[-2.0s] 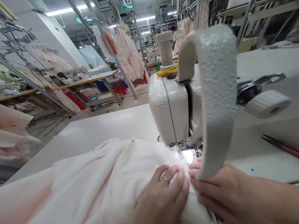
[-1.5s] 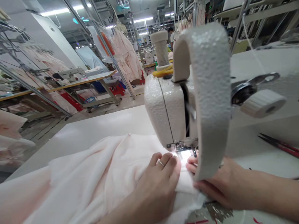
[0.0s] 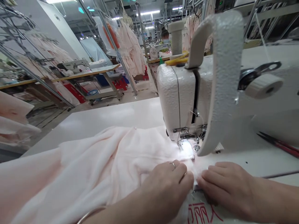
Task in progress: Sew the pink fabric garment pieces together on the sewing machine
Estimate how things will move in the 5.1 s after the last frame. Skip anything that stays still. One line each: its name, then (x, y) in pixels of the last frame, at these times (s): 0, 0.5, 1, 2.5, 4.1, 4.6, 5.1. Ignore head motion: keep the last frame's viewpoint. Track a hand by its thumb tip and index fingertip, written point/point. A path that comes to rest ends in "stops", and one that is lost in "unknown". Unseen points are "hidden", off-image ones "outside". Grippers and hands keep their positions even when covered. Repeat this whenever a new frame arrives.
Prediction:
pale pink fleece garment: (110, 169) (112, 165) (107, 170) (106, 175) (106, 160) (105, 161) (85, 184)
left hand: (183, 182)/(185, 188) (188, 182)/(188, 192) (189, 184)/(187, 195) (185, 194)/(192, 180) (169, 151)/(178, 149) (170, 154)/(179, 152) (168, 150)/(176, 152)
right hand: (212, 189)/(206, 193) (217, 194)/(205, 197) (206, 189)/(207, 196) (206, 183)/(197, 188) (189, 146)/(201, 154) (192, 146)/(203, 157) (193, 160)/(194, 160)

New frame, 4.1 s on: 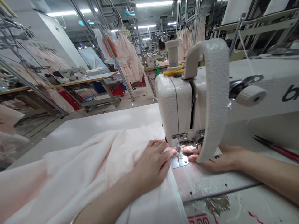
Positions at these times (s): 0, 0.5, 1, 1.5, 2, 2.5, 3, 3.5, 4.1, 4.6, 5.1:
pale pink fleece garment: (103, 171) (101, 172) (79, 200) outside hidden hidden hidden outside outside hidden hidden
left hand: (169, 158)/(178, 155) (170, 162)/(178, 159) (167, 157)/(176, 159) (137, 155)/(145, 146) unknown
right hand: (189, 152)/(200, 160) (192, 153)/(203, 163) (193, 167)/(194, 167) outside (206, 217)/(210, 211) outside/(223, 223) outside outside outside unknown

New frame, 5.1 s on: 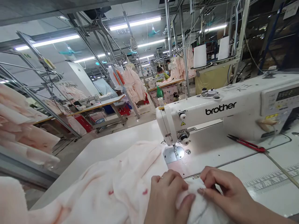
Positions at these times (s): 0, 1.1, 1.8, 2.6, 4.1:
pale pink fleece garment: (124, 188) (123, 194) (120, 196) (129, 176) (133, 153)
left hand: (188, 197)/(189, 195) (192, 194)/(193, 198) (178, 169)/(181, 174) (175, 160)/(177, 160) (174, 162)/(174, 156)
right hand: (203, 188)/(214, 197) (195, 196)/(195, 192) (184, 165)/(186, 170) (183, 155)/(181, 159) (185, 167)/(189, 163)

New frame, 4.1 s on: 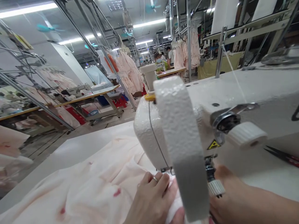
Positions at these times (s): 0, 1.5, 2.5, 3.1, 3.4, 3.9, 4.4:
pale pink fleece garment: (98, 187) outside outside (83, 210) (82, 206) (77, 205) (85, 196)
left hand: (178, 204)/(177, 185) outside/(186, 194) (163, 191)/(164, 194) (178, 210)/(187, 209) (180, 217)/(190, 209) (177, 213)/(185, 204) (179, 203)/(184, 197)
right hand: (199, 213)/(206, 206) (200, 189)/(193, 186) outside outside outside (201, 223)/(187, 212) (199, 221)/(185, 204)

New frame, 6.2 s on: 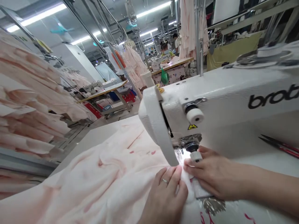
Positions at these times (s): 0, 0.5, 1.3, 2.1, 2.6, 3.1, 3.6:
pale pink fleece garment: (107, 177) (111, 168) (111, 171) (105, 174) (109, 173) (109, 169) (105, 165)
left hand: (177, 186)/(184, 185) (175, 177)/(183, 172) (176, 190)/(179, 184) (179, 184)/(183, 170) (182, 184)/(185, 182) (180, 192)/(185, 184) (172, 165)/(178, 160)
right hand: (198, 177)/(188, 175) (193, 164)/(191, 168) (195, 166)/(187, 166) (193, 180)/(189, 180) (200, 203)/(198, 208) (192, 192)/(193, 195) (186, 168)/(183, 162)

